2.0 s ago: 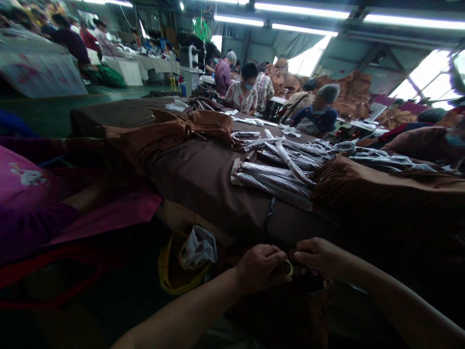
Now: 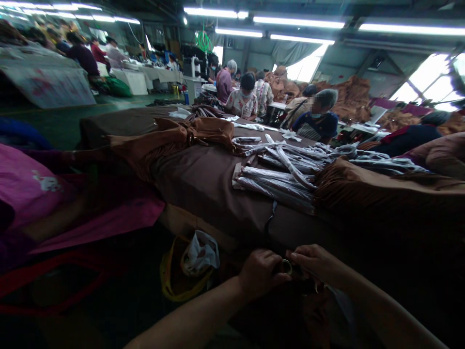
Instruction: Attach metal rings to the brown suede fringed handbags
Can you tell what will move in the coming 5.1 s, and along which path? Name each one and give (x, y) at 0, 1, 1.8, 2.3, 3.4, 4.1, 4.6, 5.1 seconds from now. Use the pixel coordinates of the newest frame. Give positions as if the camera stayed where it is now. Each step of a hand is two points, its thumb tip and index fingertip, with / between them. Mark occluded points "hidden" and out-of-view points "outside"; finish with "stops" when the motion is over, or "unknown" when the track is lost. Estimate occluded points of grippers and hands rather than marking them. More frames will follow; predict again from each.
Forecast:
brown suede fringed handbag: (289, 310) (283, 306) (291, 316) (293, 320) (285, 319) (295, 335) outside outside
plastic-wrapped bag strap: (343, 304) (321, 312) (344, 309) (342, 303) (338, 323) (333, 332) (329, 339) (331, 294)
left hand: (295, 283)/(282, 266) (291, 278)/(283, 261) (295, 295)/(286, 274) (295, 300)/(288, 275) (288, 284)/(278, 273) (305, 302)/(302, 280) (311, 345)/(308, 325) (300, 285)/(298, 272)
right hand: (287, 253)/(299, 267) (285, 253)/(289, 270) (288, 260)/(299, 272) (286, 265)/(298, 277) (287, 276)/(297, 288) (284, 257)/(296, 241) (336, 295)/(325, 284) (360, 315)/(353, 304)

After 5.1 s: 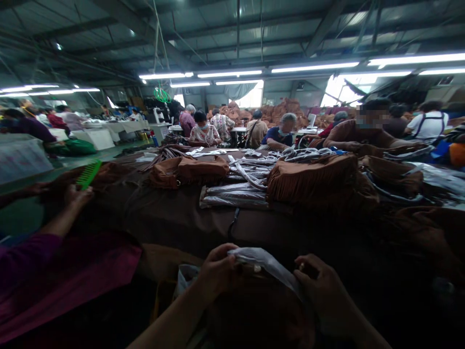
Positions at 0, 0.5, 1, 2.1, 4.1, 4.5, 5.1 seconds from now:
brown suede fringed handbag: (258, 310) (256, 292) (271, 303) (273, 301) (264, 301) (265, 303) (263, 299)
plastic-wrapped bag strap: (269, 262) (272, 242) (258, 227) (241, 221) (236, 231) stops
left hand: (235, 258)/(239, 252) (232, 220)/(235, 223) (305, 276)/(304, 263) (313, 262)/(298, 263) (306, 266)/(293, 264) (310, 258)/(296, 264) (309, 258)/(293, 263)
right hand: (297, 271)/(296, 266) (305, 279)/(299, 268) (298, 275)/(300, 280) (316, 270)/(309, 263) (295, 273)/(297, 263) (294, 270)/(295, 263) (296, 269)/(296, 262)

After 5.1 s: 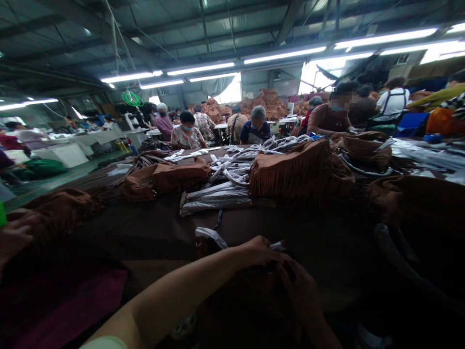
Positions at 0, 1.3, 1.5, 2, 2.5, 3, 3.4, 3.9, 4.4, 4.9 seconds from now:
brown suede fringed handbag: (248, 305) (243, 310) (242, 311) (241, 313) (243, 311) (241, 314) (241, 310) (238, 313) (236, 315) (237, 311)
plastic-wrapped bag strap: (215, 237) (218, 227) (217, 227) (214, 233) (214, 237) (213, 237) (211, 236) (207, 238) (210, 229) (209, 228)
left hand: (290, 254)/(276, 260) (267, 263)/(268, 262) (265, 262)/(264, 265) (264, 264)/(265, 264) (266, 261)/(264, 263) (261, 261)/(262, 265) (268, 269)/(258, 273) (262, 278)/(253, 279) (261, 271)/(254, 271) (268, 277)/(255, 275)
right hand: (280, 265)/(281, 256) (276, 266)/(275, 256) (275, 268)/(274, 257) (271, 273)/(271, 262) (271, 270)/(273, 260) (268, 273)/(267, 265) (265, 274)/(268, 259) (263, 270)/(270, 279) (261, 274)/(269, 278) (265, 272)/(270, 279)

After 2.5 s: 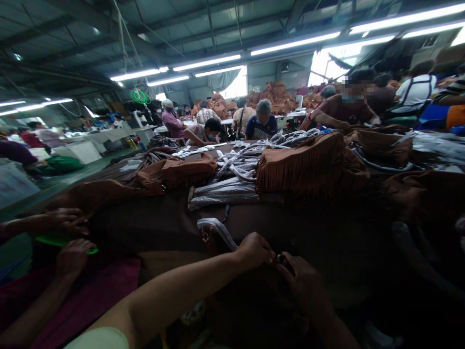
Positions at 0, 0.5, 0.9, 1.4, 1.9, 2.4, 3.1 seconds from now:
plastic-wrapped bag strap: (222, 231) (220, 230) (219, 229) (215, 231) (218, 223) stops
left hand: (273, 255)/(272, 258) (269, 255)/(270, 259) (276, 263)/(266, 266) (271, 271)/(261, 272) (269, 265)/(262, 264) (276, 271)/(263, 269) (274, 271)/(264, 270)
right hand: (279, 264)/(281, 254) (276, 267)/(274, 259) (273, 268)/(276, 254) (271, 264)/(278, 273) (269, 268)/(276, 271) (273, 266)/(278, 273) (268, 271)/(272, 272)

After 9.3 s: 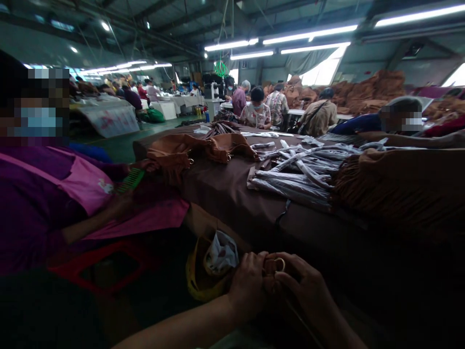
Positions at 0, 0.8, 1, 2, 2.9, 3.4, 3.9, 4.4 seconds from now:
brown suede fringed handbag: (283, 315) (277, 307) (279, 313) (280, 302) (276, 263) (278, 276) (279, 291) (281, 312)
plastic-wrapped bag strap: hidden hidden hidden hidden hidden hidden (281, 177) (317, 298)
left hand: (275, 278)/(269, 257) (283, 292)/(276, 269) (285, 295)/(276, 270) (283, 275)/(281, 256) (281, 271)/(276, 256) unknown
right hand: (278, 271)/(274, 258) (276, 270)/(274, 259) (280, 270)/(280, 277) (281, 260)/(282, 276) (270, 189)/(276, 199) (255, 184)/(257, 182) (253, 176)/(259, 184) (278, 240)/(285, 242)

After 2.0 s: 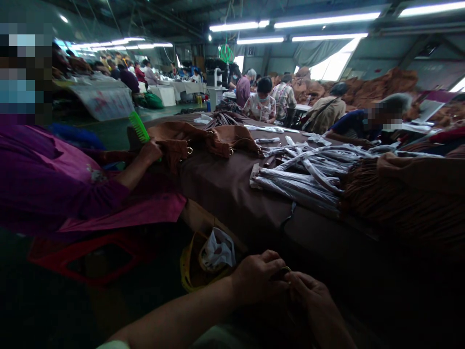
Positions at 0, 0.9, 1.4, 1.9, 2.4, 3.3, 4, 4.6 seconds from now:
brown suede fringed handbag: (285, 322) (279, 272) (281, 288) (283, 307) (286, 334) (284, 325) (289, 331) (291, 335)
plastic-wrapped bag strap: hidden hidden hidden (292, 178) (332, 326) (322, 338) (326, 329) (329, 334)
left hand: (289, 290)/(286, 267) (285, 281)/(279, 264) unknown
right hand: (287, 274)/(287, 290) (278, 191)/(283, 202) (260, 183)/(262, 181) (260, 175)/(265, 185) (286, 251)/(293, 253) (277, 266)/(289, 282) (281, 268)/(294, 283) (281, 268)/(292, 282)

